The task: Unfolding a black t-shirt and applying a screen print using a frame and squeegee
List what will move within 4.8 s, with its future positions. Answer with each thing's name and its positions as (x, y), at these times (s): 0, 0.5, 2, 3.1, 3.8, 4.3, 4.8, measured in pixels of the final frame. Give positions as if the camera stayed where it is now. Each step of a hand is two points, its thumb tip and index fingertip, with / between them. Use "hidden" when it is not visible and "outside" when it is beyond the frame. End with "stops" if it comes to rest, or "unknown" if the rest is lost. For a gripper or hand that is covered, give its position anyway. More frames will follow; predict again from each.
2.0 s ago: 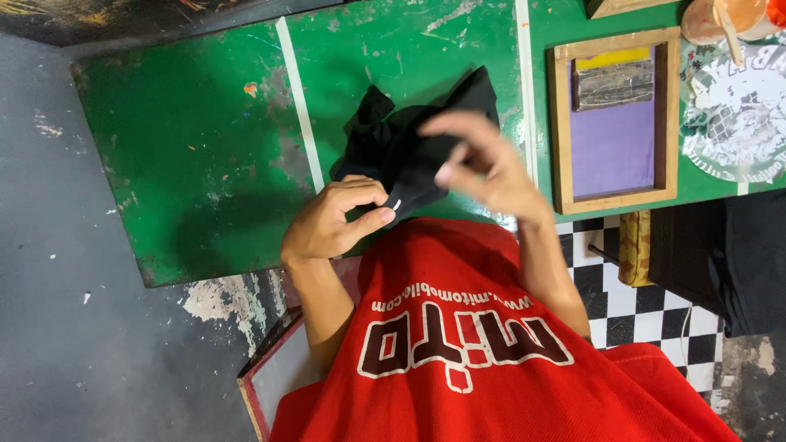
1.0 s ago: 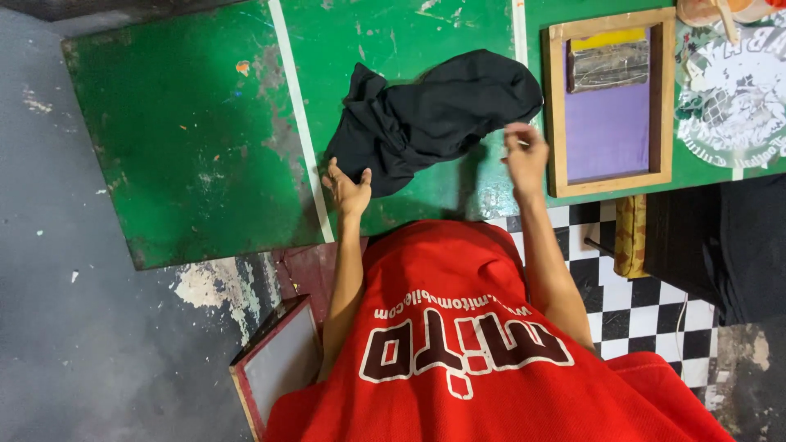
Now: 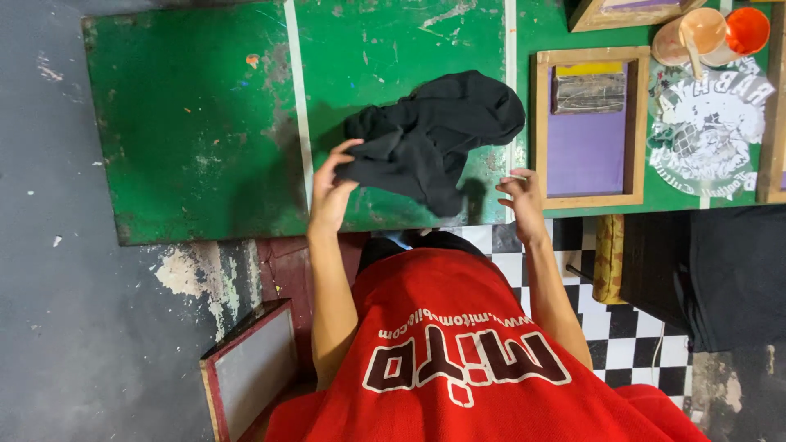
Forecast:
black t-shirt: (430, 135) (429, 140) (409, 106) (428, 117) (422, 110) (428, 123) (424, 107)
left hand: (361, 181)/(355, 160) (376, 193)/(347, 152) (381, 146)/(358, 115) (376, 86)/(361, 74) (342, 109)/(323, 109) (347, 43)/(325, 41) (386, 93)/(381, 84)
right hand: (501, 185)/(508, 171) (403, 174)/(413, 163) (432, 134)/(450, 101) (377, 38)/(384, 18) (426, 18)/(430, 11) (479, 81)/(473, 80) (458, 61)/(472, 60)

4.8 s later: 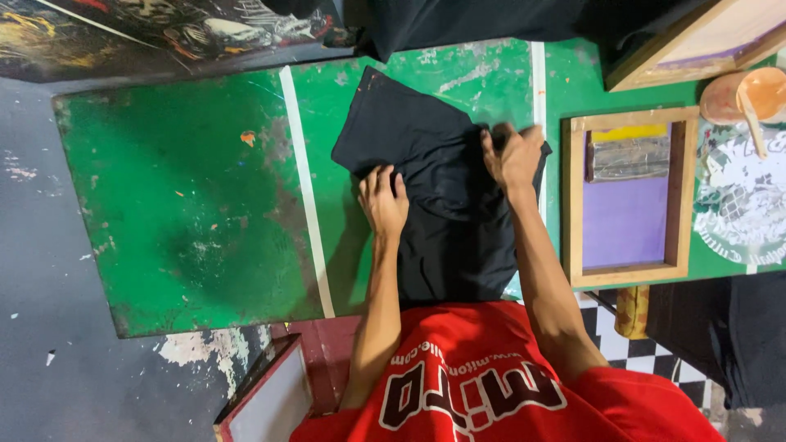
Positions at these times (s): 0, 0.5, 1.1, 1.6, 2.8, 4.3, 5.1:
black t-shirt: (445, 190) (442, 198) (426, 188) (451, 190) (428, 177) (425, 220) (429, 203)
left hand: (401, 177)/(395, 167) (401, 171)/(390, 150) (374, 153)/(355, 140) (396, 142)/(398, 143) (350, 189)/(335, 172) (369, 276)/(356, 265) (350, 160)/(345, 157)
right hand: (482, 139)/(498, 133) (443, 142)/(449, 135) (390, 80)/(396, 87) (385, 72)/(392, 76) (488, 156)/(502, 147) (472, 263)/(490, 250) (421, 179)/(443, 143)

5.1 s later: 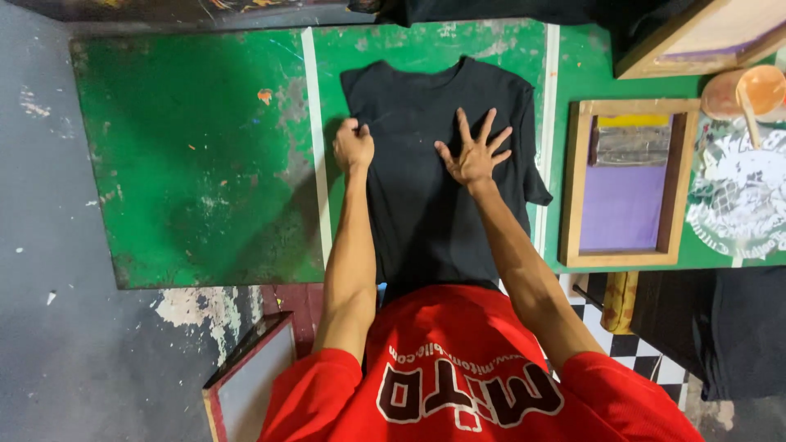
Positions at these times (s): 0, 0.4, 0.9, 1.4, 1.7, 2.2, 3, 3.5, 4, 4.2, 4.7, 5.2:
black t-shirt: (440, 172) (440, 146) (444, 150) (445, 152) (432, 154) (435, 159) (481, 150) (477, 144) (450, 155) (470, 146) (469, 148) (474, 158)
left hand: (364, 125)/(359, 123) (364, 169)/(356, 165) (367, 226)/(356, 226) (392, 111)/(374, 86) (379, 111)/(362, 84) (493, 84)/(491, 84) (531, 60)/(540, 55) (547, 59)/(548, 48) (495, 119)/(496, 110) (559, 73)/(567, 67) (506, 78)/(519, 71) (522, 65)/(538, 63)
right hand: (436, 143)/(460, 109) (430, 117)/(446, 89) (370, 123)/(370, 99) (376, 253)/(372, 213) (368, 252)/(362, 212) (523, 169)/(525, 172) (573, 151)/(586, 145) (545, 163)/(546, 168) (531, 140)/(523, 151) (562, 142)/(574, 143) (496, 212)/(511, 212) (482, 254)/(492, 259)

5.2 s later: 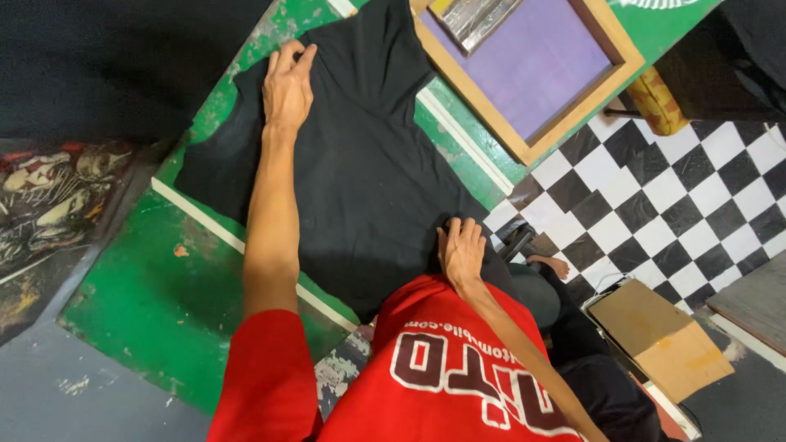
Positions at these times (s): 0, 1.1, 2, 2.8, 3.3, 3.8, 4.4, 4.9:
black t-shirt: (350, 172) (341, 189) (324, 184) (326, 191) (341, 210) (352, 195) (334, 191) (320, 191)
left hand: (305, 63)/(316, 46) (299, 61)/(289, 48) (264, 137)/(225, 125) (357, 299)/(338, 302) (352, 303)/(355, 297) (367, 293)/(354, 291) (301, 226)/(281, 211) (272, 214)/(250, 201)
right hand: (440, 229)/(452, 226) (463, 235)/(464, 232) (304, 158)/(306, 104) (430, 210)/(441, 204) (422, 231)/(427, 230) (454, 208)/(463, 194) (382, 316)/(356, 308) (352, 274)/(342, 254)

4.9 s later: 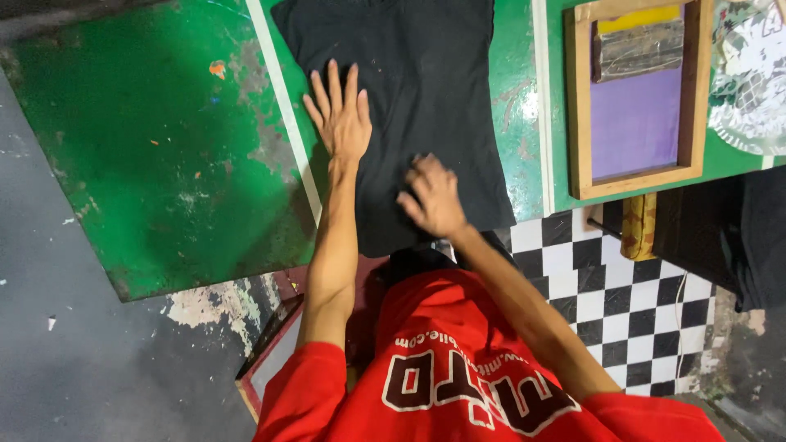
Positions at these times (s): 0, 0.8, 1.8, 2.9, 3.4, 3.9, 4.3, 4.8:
wooden frame with purple screen: (639, 93) (639, 93) (639, 93) (616, 106) (432, 139) (407, 120) stops
squeegee with yellow blade: (637, 44) (637, 44) (637, 44) (609, 53) (423, 91) (402, 76) (406, 72) (409, 71)
left hand: (365, 96)/(353, 69) (413, 189)/(392, 160) (607, 134)/(621, 111) (556, 131)/(529, 123) (387, 163)/(375, 159) (363, 149)/(352, 144) (387, 136)/(377, 84) (398, 94)/(409, 53)
right hand: (398, 199)/(402, 176) (422, 212)/(441, 164) (648, 117)/(684, 86) (679, 125)/(693, 96) (490, 160)/(499, 126) (468, 158)/(480, 117) (470, 123)/(473, 97) (466, 125)/(467, 100)

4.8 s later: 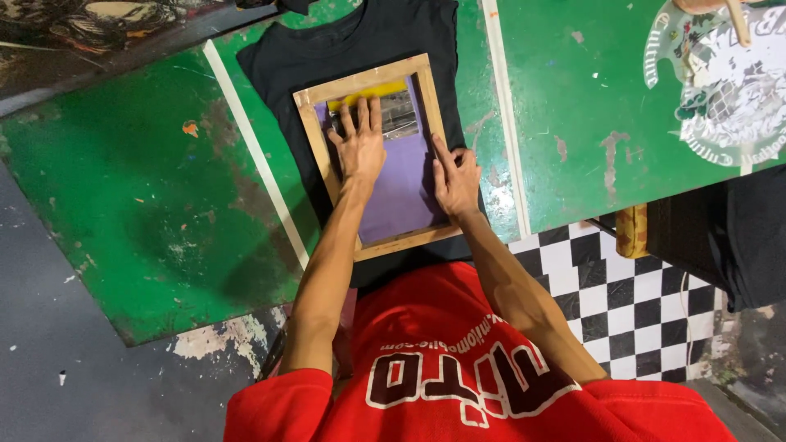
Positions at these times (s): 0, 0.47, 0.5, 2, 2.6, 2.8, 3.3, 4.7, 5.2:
squeegee with yellow blade: (373, 113) (394, 212) (398, 220) (370, 117) (394, 220) (379, 164) (385, 195) (367, 134) (373, 126)
left hand: (367, 133)/(372, 95) (389, 224)/(397, 193) (390, 229)/(397, 197) (367, 144)/(370, 106) (392, 240)/(395, 204) (376, 186)/(381, 150) (382, 200)/(388, 173) (368, 164)/(371, 122) (376, 193)/(374, 147)

